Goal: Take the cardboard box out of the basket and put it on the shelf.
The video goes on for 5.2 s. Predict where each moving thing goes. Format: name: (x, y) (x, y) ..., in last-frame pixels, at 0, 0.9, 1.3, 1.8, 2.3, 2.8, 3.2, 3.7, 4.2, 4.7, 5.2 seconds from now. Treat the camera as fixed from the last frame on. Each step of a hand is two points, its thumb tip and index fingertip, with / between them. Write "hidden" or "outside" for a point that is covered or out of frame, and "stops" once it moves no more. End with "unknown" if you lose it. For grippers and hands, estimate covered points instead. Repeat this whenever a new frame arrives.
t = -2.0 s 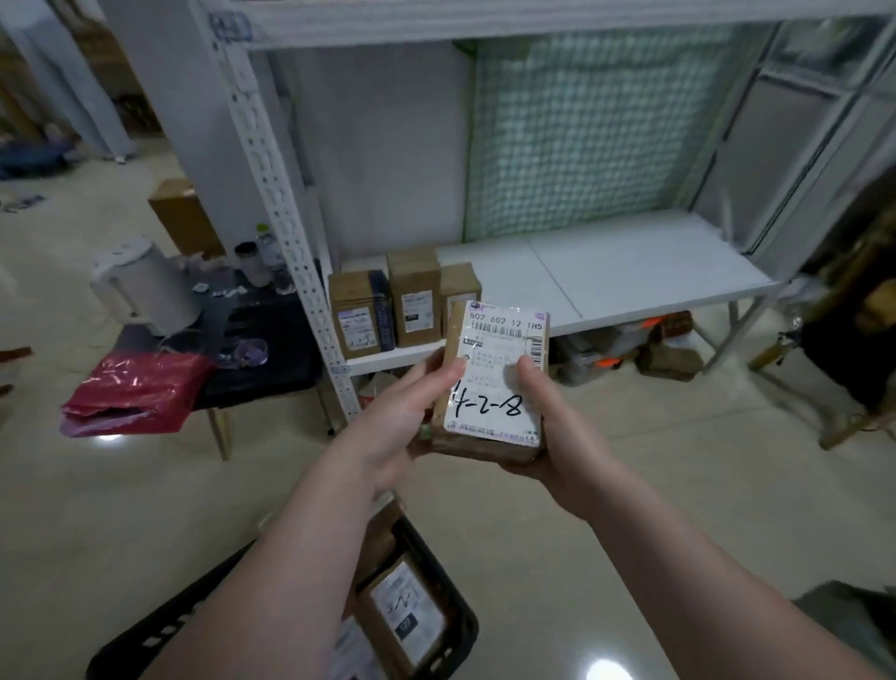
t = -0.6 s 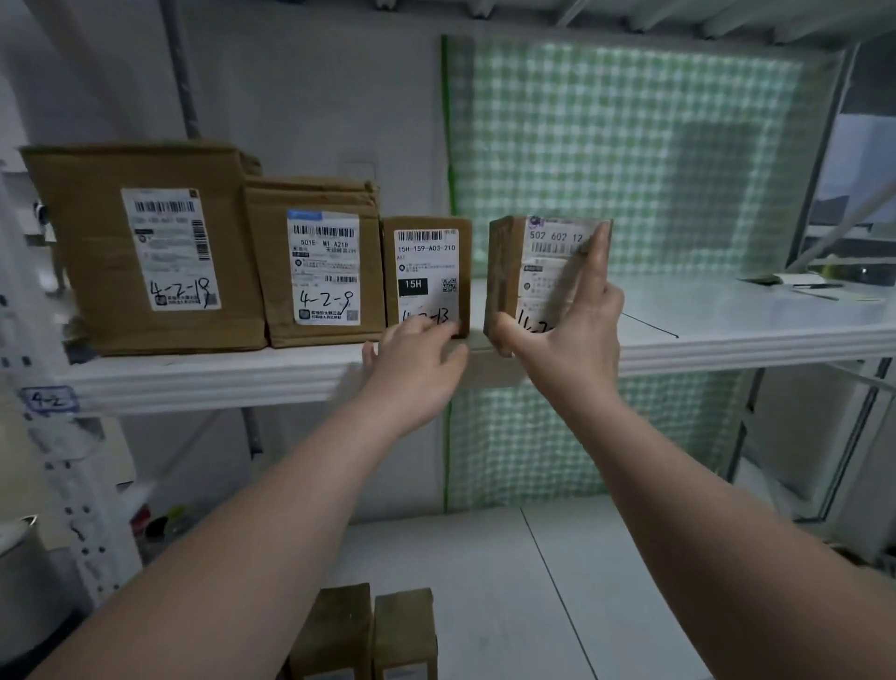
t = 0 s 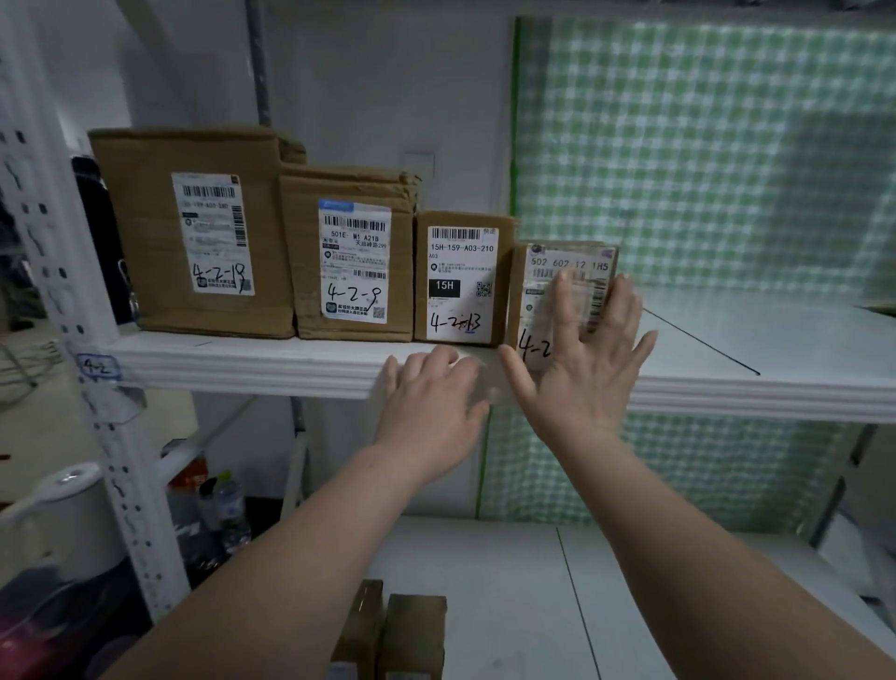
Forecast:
left hand: (489, 390)/(482, 353) (490, 398)/(478, 351) (495, 271)/(502, 205) (505, 264)/(518, 217) (500, 263)/(522, 209) (469, 293)/(495, 220) (438, 336)/(460, 265) (413, 534)/(417, 502) outside unknown
right hand: (505, 345)/(568, 274) (520, 330)/(583, 275) (519, 320)/(609, 273) (512, 326)/(578, 255) (499, 321)/(566, 262) (492, 342)/(533, 301) (484, 354)/(498, 335) (457, 530)/(465, 483) outside outside outside

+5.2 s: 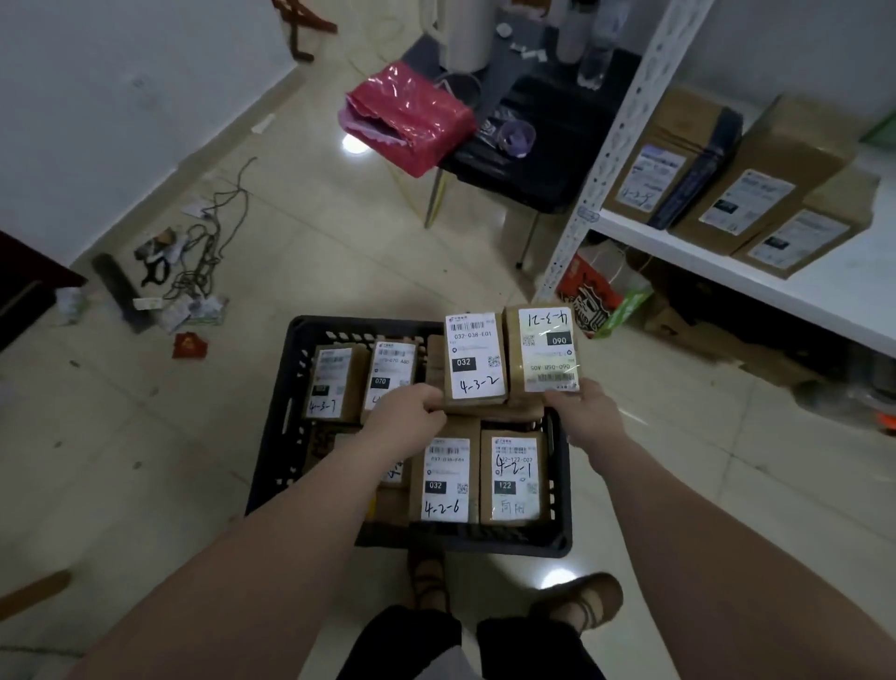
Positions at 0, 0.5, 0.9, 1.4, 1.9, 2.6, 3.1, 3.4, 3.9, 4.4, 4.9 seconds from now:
cardboard box labeled 4-3-21: (543, 352) (541, 352) (556, 353) (769, 326) outside outside outside outside (871, 268) (867, 258) (864, 254)
left hand: (443, 404)/(447, 389) (483, 388)/(482, 360) (498, 385)/(493, 357) (713, 360)/(744, 225) outside/(879, 259) outside outside (871, 298)/(885, 296) (813, 301)/(807, 300) (803, 303)/(797, 305) (797, 299)/(788, 301)
right hand: (546, 389)/(562, 383) (555, 364)/(565, 381) (580, 362)/(604, 358) (797, 316)/(811, 193) outside outside outside outside (850, 300)/outside (837, 289)/(855, 288) (839, 298)/(864, 285)

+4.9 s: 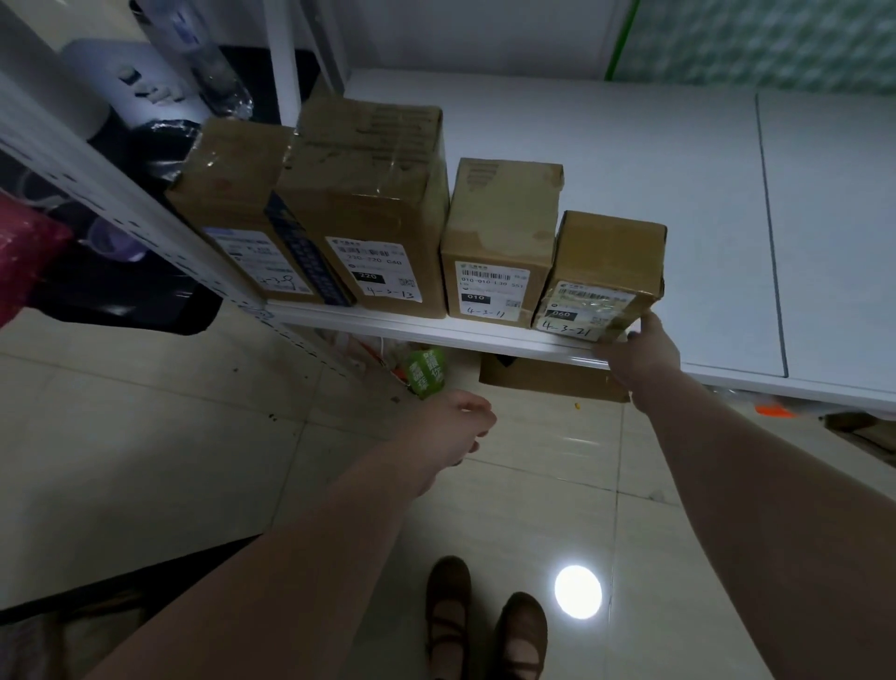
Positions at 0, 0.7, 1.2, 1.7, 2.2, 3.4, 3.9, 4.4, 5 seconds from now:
cardboard box labeled 4-3-2: outside outside outside outside outside hidden outside (871, 490) (683, 318)
left hand: (489, 411)/(493, 404) outside outside outside outside unknown
right hand: (594, 345)/(628, 308) (390, 664)/(395, 650) outside outside outside unknown

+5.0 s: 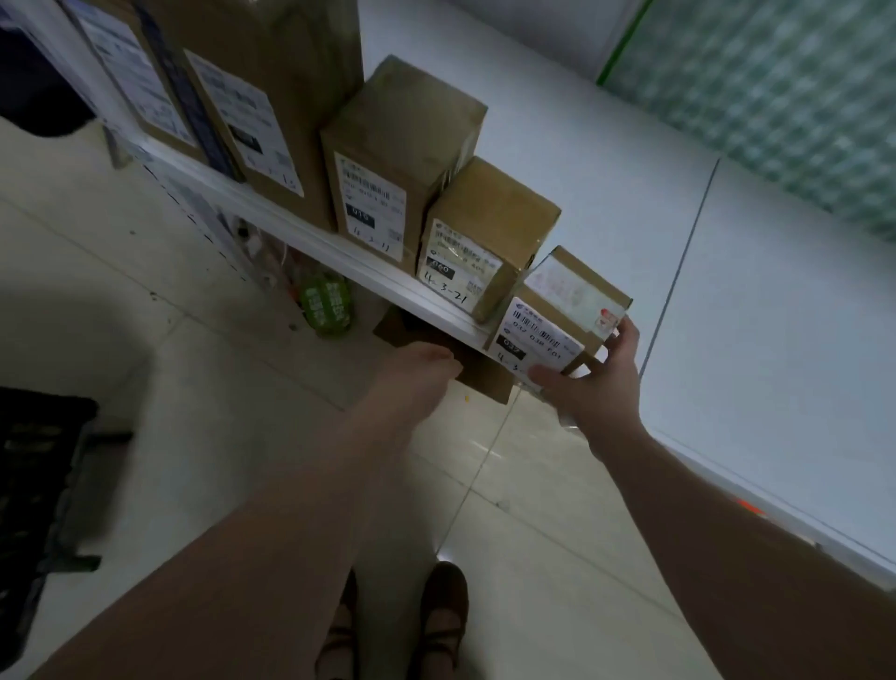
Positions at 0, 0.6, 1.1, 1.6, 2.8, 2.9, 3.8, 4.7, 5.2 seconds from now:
cardboard box labeled 4-3-2: (557, 320) (570, 295) (571, 292) (559, 298) stops
left hand: (459, 358)/(455, 346) (450, 363)/(447, 355) (428, 371)/(427, 362) (241, 512)/(251, 530) unknown
right hand: (532, 368)/(598, 315) (518, 341)/(581, 313) (533, 343)/(580, 317) (448, 481)/(458, 499) outside outside outside outside outside

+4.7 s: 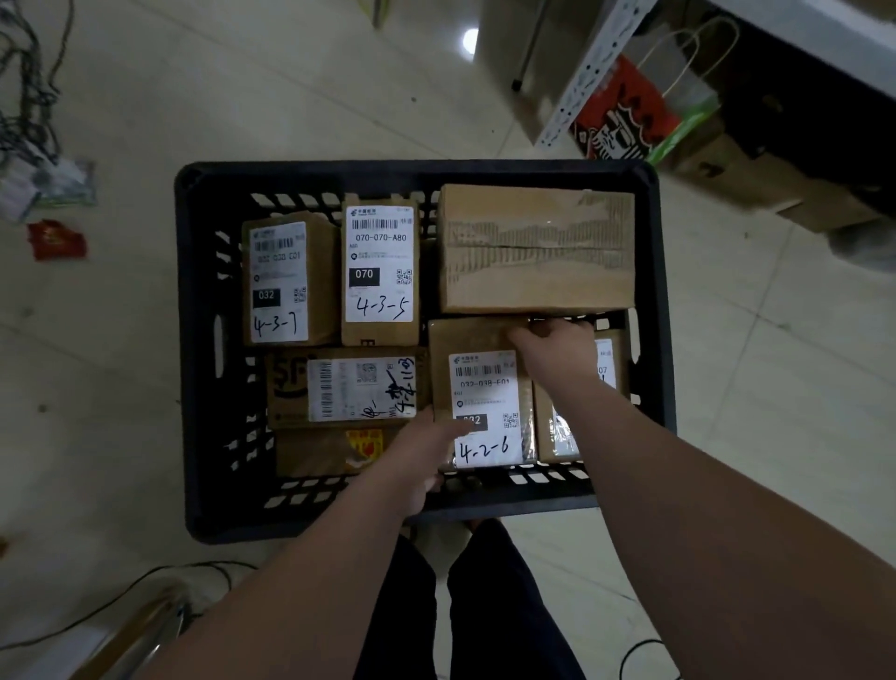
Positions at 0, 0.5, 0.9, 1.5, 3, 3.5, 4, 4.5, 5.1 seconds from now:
cardboard box labeled 4-3-5: (381, 269) (381, 269) (380, 252) (414, 277) hidden hidden outside outside outside
left hand: (475, 426)/(467, 414) (427, 319)/(362, 275) (426, 309)/(334, 250) (450, 353)/(342, 247) outside outside outside outside outside
right hand: (514, 328)/(523, 339) (507, 322)/(525, 321) (505, 316)/(521, 313) (402, 290)/(444, 248) unknown

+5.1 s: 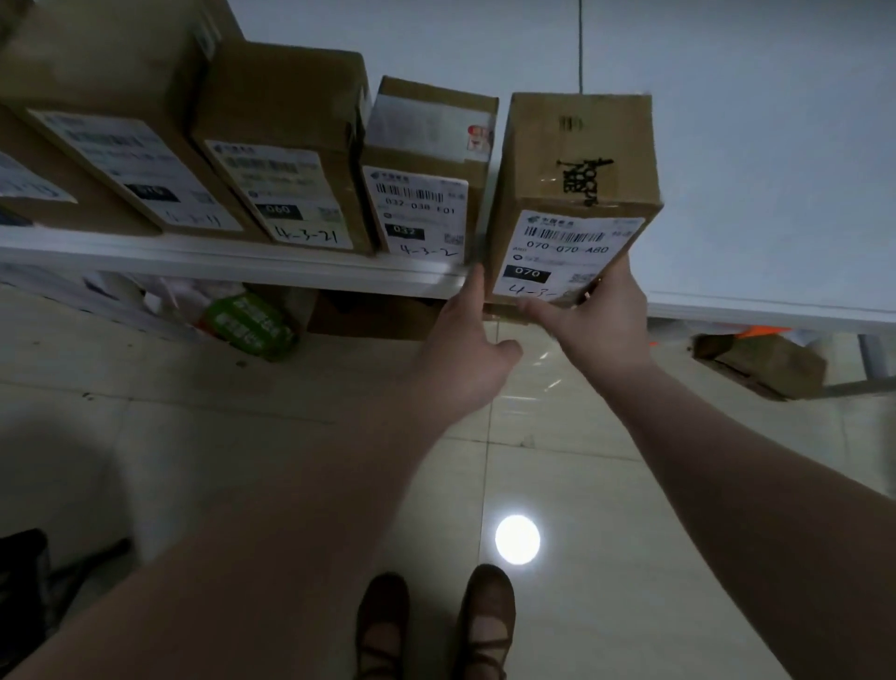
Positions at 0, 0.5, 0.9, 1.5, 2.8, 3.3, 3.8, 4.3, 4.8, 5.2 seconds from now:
cardboard box labeled 4-3-5: (571, 199) (564, 165) (557, 153) (535, 167) hidden hidden hidden hidden hidden hidden
left hand: (518, 339)/(497, 252) (455, 339)/(440, 268) (434, 346)/(438, 270) (264, 544)/(266, 579) unknown
right hand: (519, 304)/(571, 246) (515, 275)/(574, 216) (513, 267)/(561, 219) (398, 499)/(402, 482) outside outside outside outside outside unknown

